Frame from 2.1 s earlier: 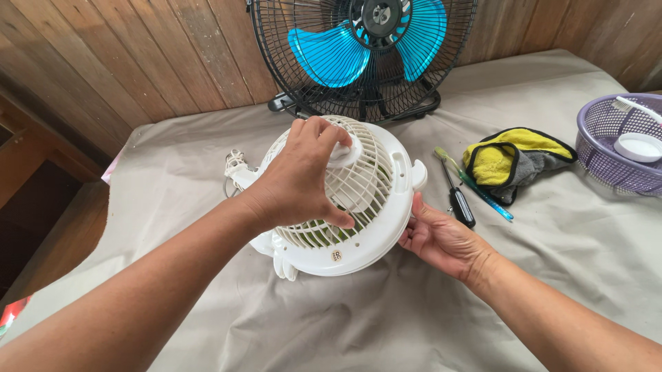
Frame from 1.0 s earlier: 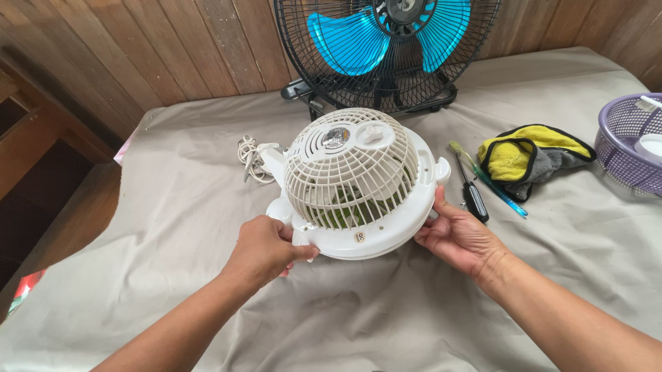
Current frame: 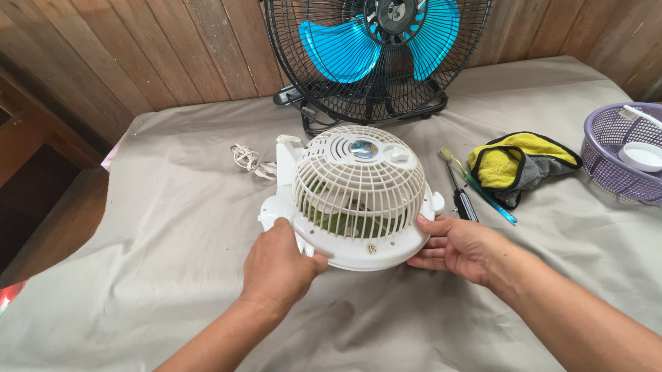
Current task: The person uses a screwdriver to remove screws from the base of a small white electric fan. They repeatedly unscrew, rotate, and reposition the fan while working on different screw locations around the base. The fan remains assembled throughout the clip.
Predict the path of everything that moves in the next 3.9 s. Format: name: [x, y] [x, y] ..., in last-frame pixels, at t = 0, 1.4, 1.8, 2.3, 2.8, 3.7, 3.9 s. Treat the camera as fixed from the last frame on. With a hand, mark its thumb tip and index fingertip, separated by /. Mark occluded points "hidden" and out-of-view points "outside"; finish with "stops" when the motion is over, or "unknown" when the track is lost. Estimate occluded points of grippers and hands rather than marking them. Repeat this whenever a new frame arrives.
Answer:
small white electric fan: [357, 196] [333, 194] [323, 188] [319, 187] [321, 187] stops
left hand: [324, 259]/[294, 242] [252, 203]/[260, 210] [258, 232]/[262, 232] [278, 243]/[283, 240] [266, 248]/[266, 235] [316, 240]/[274, 247] [319, 245]/[284, 246]
right hand: [419, 219]/[415, 223] [378, 242]/[376, 230] [390, 211]/[383, 201] [390, 187]/[388, 175] [390, 189]/[385, 178] [367, 235]/[378, 202] [369, 241]/[383, 204]

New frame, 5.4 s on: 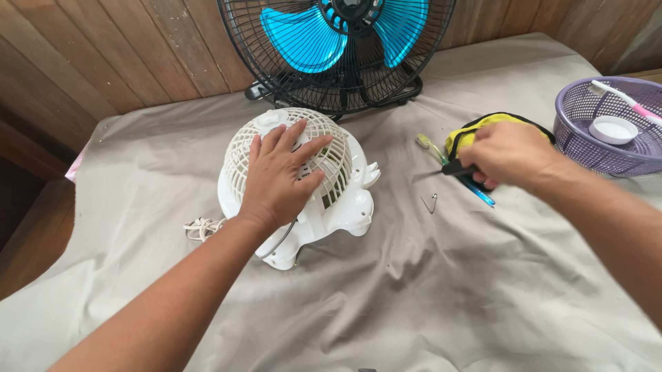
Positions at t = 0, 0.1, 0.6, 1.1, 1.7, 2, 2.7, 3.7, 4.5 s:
small white electric fan: [298, 186] [298, 186] [295, 183] [293, 184] [290, 187] [290, 188] [288, 192] stops
black-handled screwdriver: [455, 168] [449, 158] [384, 165] [370, 168] [343, 176] [339, 184] [327, 226] [340, 189] [345, 190]
left hand: [323, 176]/[330, 138] [317, 172]/[329, 140] [306, 169]/[327, 139] [307, 169]/[326, 139] [307, 172]/[326, 141] [307, 174]/[323, 144] [306, 174]/[326, 156] [357, 199]/[366, 171] [360, 197]/[364, 175]
right hand: [463, 156]/[466, 158] [461, 135]/[455, 145] [386, 151]/[404, 155] [370, 155]/[393, 158] [336, 168]/[351, 151] [346, 177]/[345, 165] [326, 189]/[324, 164] [351, 166]/[360, 144] [335, 171]/[326, 131]

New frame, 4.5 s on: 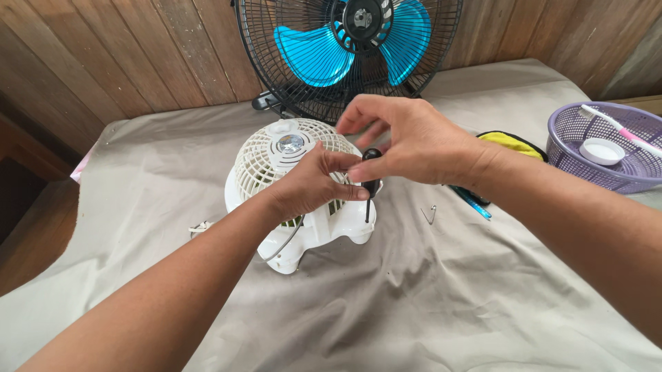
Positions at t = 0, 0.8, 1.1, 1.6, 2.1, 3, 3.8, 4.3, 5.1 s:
black-handled screwdriver: [370, 181] [365, 181] [365, 178] [367, 177] [372, 179] [369, 179] [365, 171] [374, 176] [384, 181]
left hand: [369, 200]/[372, 180] [366, 203]/[382, 180] [370, 201]/[375, 180] [368, 202]/[379, 179] [364, 202]/[381, 184] [368, 200]/[379, 180] [367, 206]/[372, 178] [307, 219]/[330, 211] [286, 209]/[303, 195]
right hand: [350, 172]/[343, 136] [371, 162]/[347, 154] [358, 164]/[366, 146] [365, 157]/[361, 145] [377, 161]/[369, 146] [372, 161]/[367, 154] [357, 152]/[358, 132] [397, 201]/[396, 204] [349, 238]/[366, 198]

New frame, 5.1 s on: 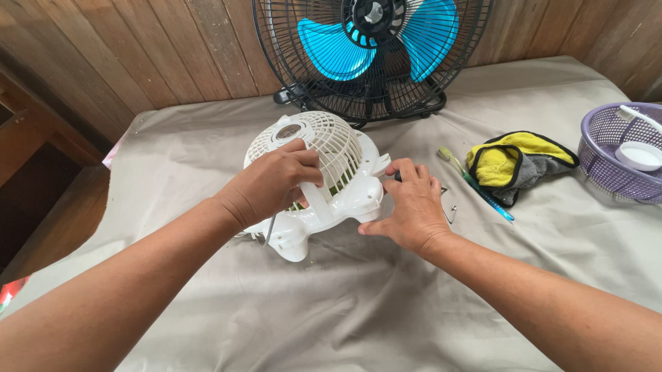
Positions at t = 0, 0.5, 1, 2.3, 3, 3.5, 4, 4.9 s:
small white electric fan: [313, 181] [314, 182] [312, 181] [327, 186] [330, 184] [324, 183] [326, 181] [329, 180]
black-handled screwdriver: [401, 178] [403, 176] [400, 179] [435, 207] [445, 206] [467, 216] [440, 190] [449, 162]
bundled white power cord: [251, 234] [251, 234] [251, 234] [251, 234] [300, 210] [459, 153] stops
left hand: [301, 203]/[318, 189] [307, 205]/[322, 192] [309, 205]/[324, 192] [271, 201]/[276, 207] [314, 193]/[302, 211] [289, 144]/[270, 153] [310, 188]/[269, 167] [358, 192]/[335, 139]
right hand: [363, 234]/[382, 195] [364, 235]/[381, 190] [364, 238]/[380, 192] [394, 184]/[385, 157] [355, 219]/[350, 180] [404, 179]/[419, 214] [392, 164]/[398, 170] [441, 170]/[453, 153]

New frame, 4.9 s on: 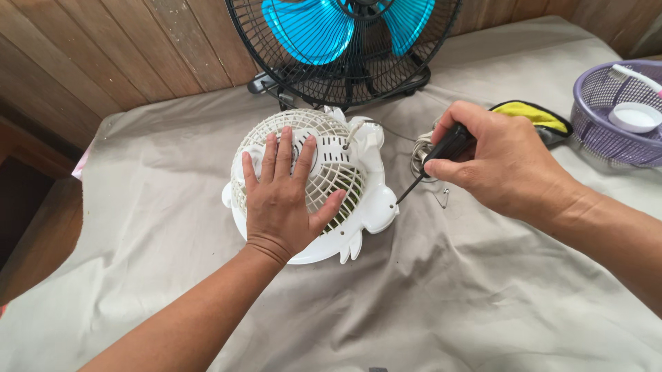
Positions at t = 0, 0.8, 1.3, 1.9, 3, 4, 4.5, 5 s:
small white electric fan: [308, 184] [309, 184] [308, 182] [304, 186] [293, 193] [298, 196] stops
black-handled screwdriver: [437, 157] [415, 158] [389, 166] [382, 175] [382, 198] [392, 166] [387, 170] [389, 176]
left hand: [341, 194]/[309, 139] [342, 193]/[311, 141] [342, 192]/[310, 139] [341, 194]/[309, 139] [338, 195]/[306, 142] [398, 176]/[397, 155] [398, 184]/[399, 162] [397, 191]/[408, 162]
right hand: [428, 166]/[440, 146] [401, 165]/[422, 145] [382, 159]/[404, 139] [369, 175]/[374, 151] [373, 192]/[369, 165] [377, 141]/[404, 125] [380, 151]/[390, 130] [382, 153]/[387, 139]

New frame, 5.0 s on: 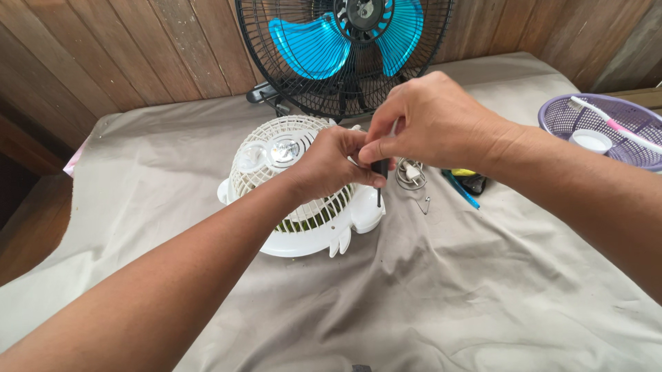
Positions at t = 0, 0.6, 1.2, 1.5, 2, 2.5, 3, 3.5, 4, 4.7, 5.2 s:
left hand: [386, 186]/[396, 161] [386, 190]/[390, 169] [384, 199]/[393, 167] [386, 192]/[392, 163] [386, 195]/[392, 171] [383, 191]/[390, 168] [380, 194]/[378, 173] [385, 187]/[389, 167] [383, 195]/[385, 164] [376, 190]/[382, 172] [383, 194]/[379, 173]
right hand: [374, 150]/[379, 138] [371, 153]/[385, 133] [378, 167]/[395, 155] [373, 166]/[375, 144] [375, 172]/[380, 152] [371, 167]/[382, 143] [370, 165]/[381, 143] [368, 161]/[384, 141] [374, 159]/[386, 142] [385, 162]/[368, 157] [384, 170]/[364, 167]

